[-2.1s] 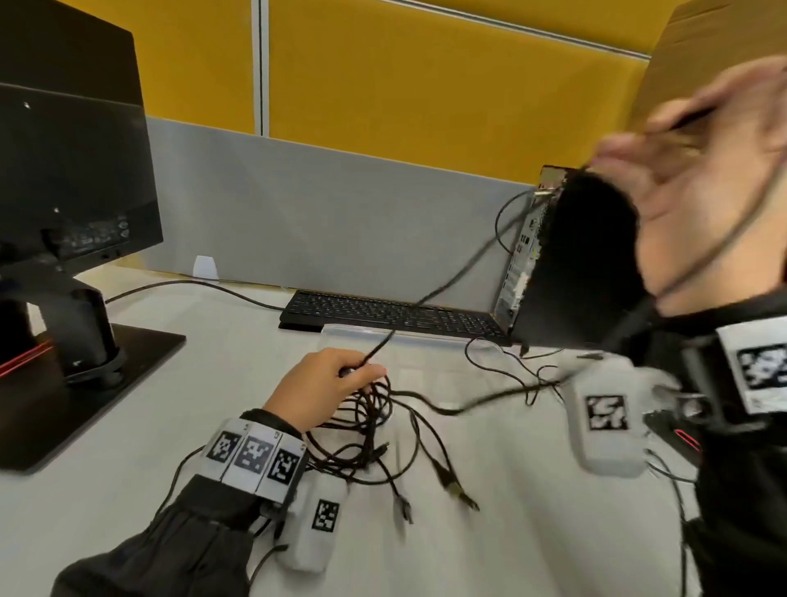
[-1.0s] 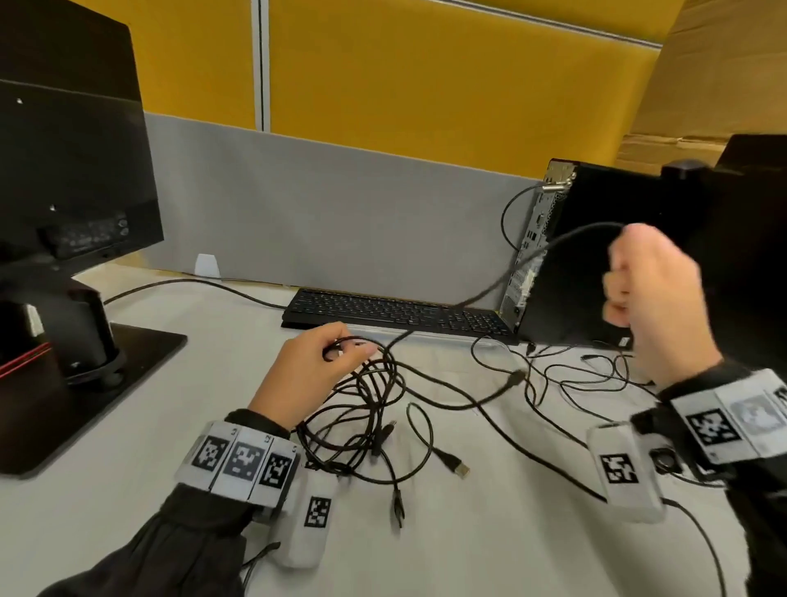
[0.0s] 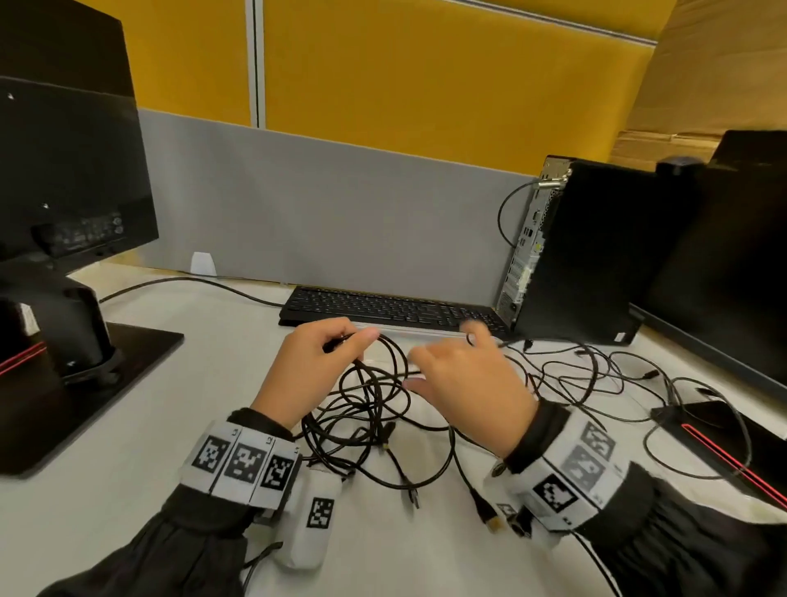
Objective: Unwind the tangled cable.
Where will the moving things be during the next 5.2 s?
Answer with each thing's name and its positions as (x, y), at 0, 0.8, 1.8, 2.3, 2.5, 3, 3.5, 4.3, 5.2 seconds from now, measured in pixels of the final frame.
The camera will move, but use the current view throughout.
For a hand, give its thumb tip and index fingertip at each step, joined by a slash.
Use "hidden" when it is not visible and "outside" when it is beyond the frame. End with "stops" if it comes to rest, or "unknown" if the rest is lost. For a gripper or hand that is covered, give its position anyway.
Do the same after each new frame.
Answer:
tangled bunch of black cables: (360, 411) (352, 413) (371, 377) (387, 406) (385, 411) (385, 400) (383, 407) (381, 406) (383, 397)
left hand: (373, 326)/(360, 358) (355, 313)/(342, 346) (338, 305)/(340, 338) (394, 348)/(388, 343) (397, 348)/(403, 343) (362, 320)/(381, 317) (356, 322)/(370, 330) (333, 321)/(353, 332) (313, 311)/(332, 324)
right hand: (404, 379)/(409, 354) (570, 335)/(572, 314) (538, 225)/(522, 257) (445, 247)/(431, 281) (424, 255)/(404, 288) (389, 347)/(400, 339) (398, 354)/(400, 352) (454, 318)/(435, 355) (564, 267)/(539, 268)

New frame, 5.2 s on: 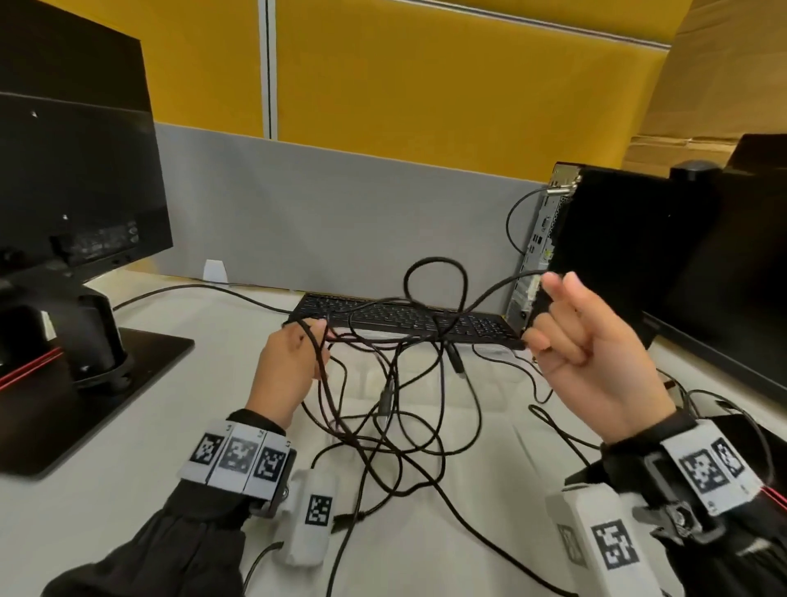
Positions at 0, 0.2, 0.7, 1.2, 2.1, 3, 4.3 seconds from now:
tangled bunch of black cables: (385, 406) (374, 407) (367, 412) (370, 411) (378, 427) (371, 429) (341, 424)
left hand: (318, 319)/(337, 332) (306, 320)/(324, 330) (287, 332)/(303, 327) (301, 299)/(317, 319) (384, 349)/(397, 335) (320, 302)/(330, 294) (244, 297)/(258, 309)
right hand: (568, 276)/(542, 278) (530, 291)/(491, 318) (519, 337)/(498, 358) (542, 299)/(520, 312) (415, 349)/(394, 371) (488, 337)/(466, 353) (615, 318)/(612, 323)

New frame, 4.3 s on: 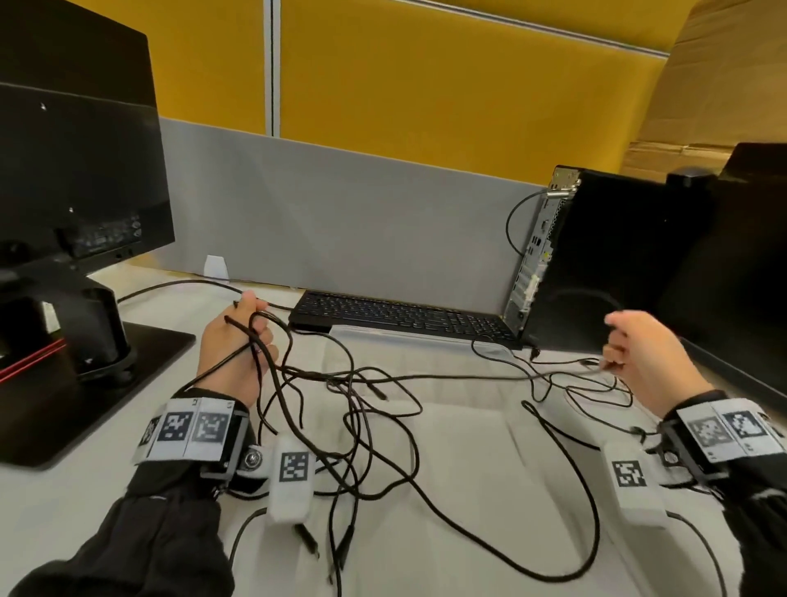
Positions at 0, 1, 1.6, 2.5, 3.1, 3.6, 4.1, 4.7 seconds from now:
tangled bunch of black cables: (344, 418) (390, 428) (404, 439) (378, 424) (345, 435) stops
thick black cable: (492, 548) (476, 416) (527, 393) (551, 376) (524, 461) (519, 466) (465, 463) (465, 463)
left hand: (250, 292)/(264, 304) (386, 368)/(384, 313) (386, 357)/(404, 342) (393, 340)/(403, 342) (361, 370)/(362, 380) (357, 355)/(351, 361) (358, 361)/(351, 367) (360, 363)/(355, 369)
right hand: (612, 319)/(610, 324) (442, 297)/(433, 306) (500, 259)/(475, 276) (392, 338)/(387, 316) (688, 255)/(672, 269) (577, 429)/(583, 376) (556, 348)/(539, 343) (550, 376)/(541, 354)

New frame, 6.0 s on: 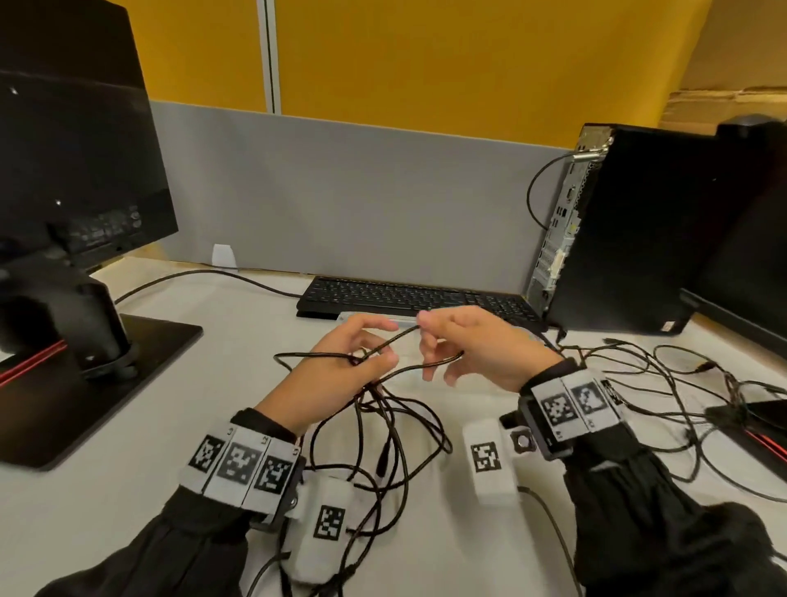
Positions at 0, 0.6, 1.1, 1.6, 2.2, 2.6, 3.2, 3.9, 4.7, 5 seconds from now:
tangled bunch of black cables: (378, 437) (401, 396) (373, 415) (436, 370) (407, 400) (385, 411) (349, 452) (625, 379) (625, 379) (620, 385)
thin black cable: hidden hidden hidden hidden hidden hidden hidden (329, 472) (354, 476) (350, 456)
left hand: (396, 350)/(403, 325) (369, 342)/(387, 323) (382, 361)/(384, 350) (472, 293)/(475, 307) (424, 268)/(437, 292) (404, 280)/(406, 295) (360, 352)/(362, 364) (359, 451)/(380, 422) (367, 409)/(382, 420) (347, 360)/(358, 377)
right hand: (416, 309)/(429, 343) (692, 194)/(684, 206) (617, 183)/(613, 206) (681, 179)/(689, 174) (576, 203)/(562, 223) (539, 227)/(550, 267) (759, 227)/(758, 250) (396, 440)/(413, 443) (439, 377)/(452, 400) (678, 288)/(666, 307)

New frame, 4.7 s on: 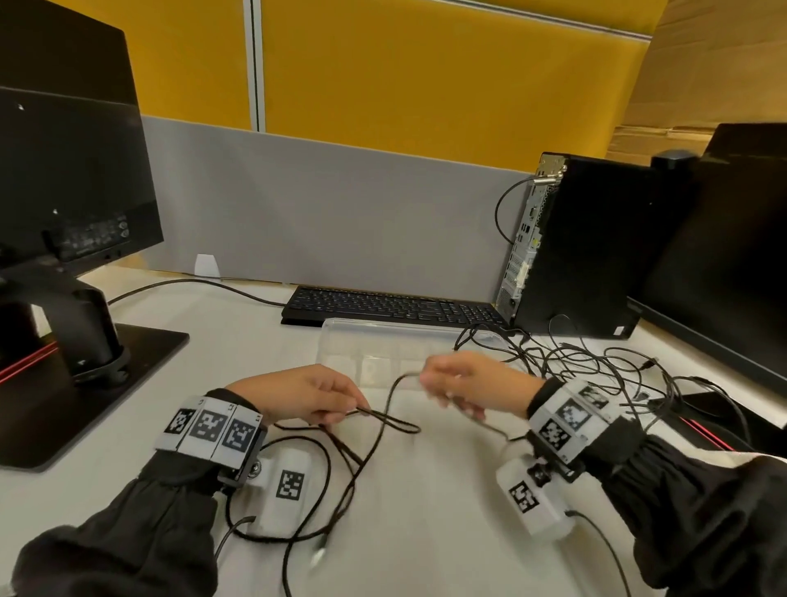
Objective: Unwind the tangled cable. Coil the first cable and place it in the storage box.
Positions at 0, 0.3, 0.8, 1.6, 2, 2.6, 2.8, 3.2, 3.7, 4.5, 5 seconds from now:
tangled bunch of black cables: (578, 367) (576, 379) (600, 330) stops
thin black cable: (344, 465) (340, 448) (350, 435) (381, 368) (394, 320) (391, 380) (403, 355) (424, 198) (359, 255) (371, 204) (425, 223)
left hand: (355, 404)/(369, 414) (336, 361)/(347, 376) (345, 333)/(355, 344) (349, 328)/(328, 352) (307, 311)/(294, 333) (309, 314)/(321, 335) (348, 321)/(361, 342) (380, 204)/(413, 208) (360, 172)/(378, 160) (376, 202)/(378, 226) (433, 195)/(463, 211)
right hand: (420, 373)/(432, 393) (621, 295)/(613, 311) (392, 366)/(385, 350) (469, 301)/(505, 330) (555, 281)/(597, 319) (571, 302)/(577, 284) (390, 375)/(384, 330) (469, 204)/(453, 225) (372, 298)/(355, 313) (387, 275)/(391, 300) (412, 273)/(400, 287)

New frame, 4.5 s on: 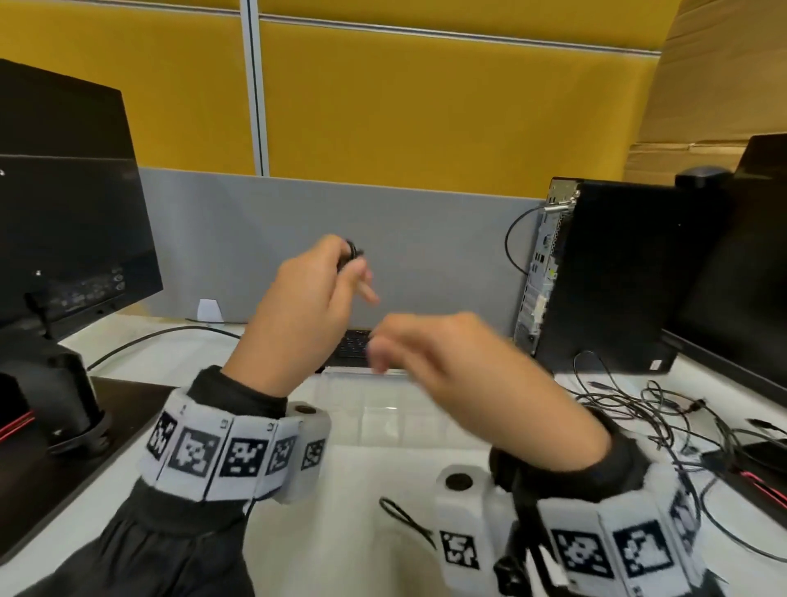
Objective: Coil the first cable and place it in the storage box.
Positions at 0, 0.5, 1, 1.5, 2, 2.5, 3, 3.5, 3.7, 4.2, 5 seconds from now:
thin black cable: (350, 256) (412, 274) (406, 301) (341, 270) (388, 240) (413, 241) (389, 293) (382, 270) (331, 238) (386, 263) (381, 270)
left hand: (358, 252)/(363, 277) (415, 245)/(453, 262) (420, 294)/(391, 338) (173, 206)/(161, 252) (247, 219)/(232, 265) (254, 235)/(235, 283) (294, 250)/(286, 295) (383, 251)/(404, 276) (335, 229)/(357, 218) (382, 242)/(414, 257) (403, 270)/(413, 291)
right hand: (367, 339)/(375, 367) (404, 328)/(392, 344) (444, 285)/(435, 307) (512, 359)/(515, 397) (551, 311)/(550, 330) (613, 235)/(600, 227) (483, 317)/(482, 280) (411, 268)/(380, 269) (367, 345)/(341, 363) (406, 319)/(384, 334) (400, 339)/(396, 367)

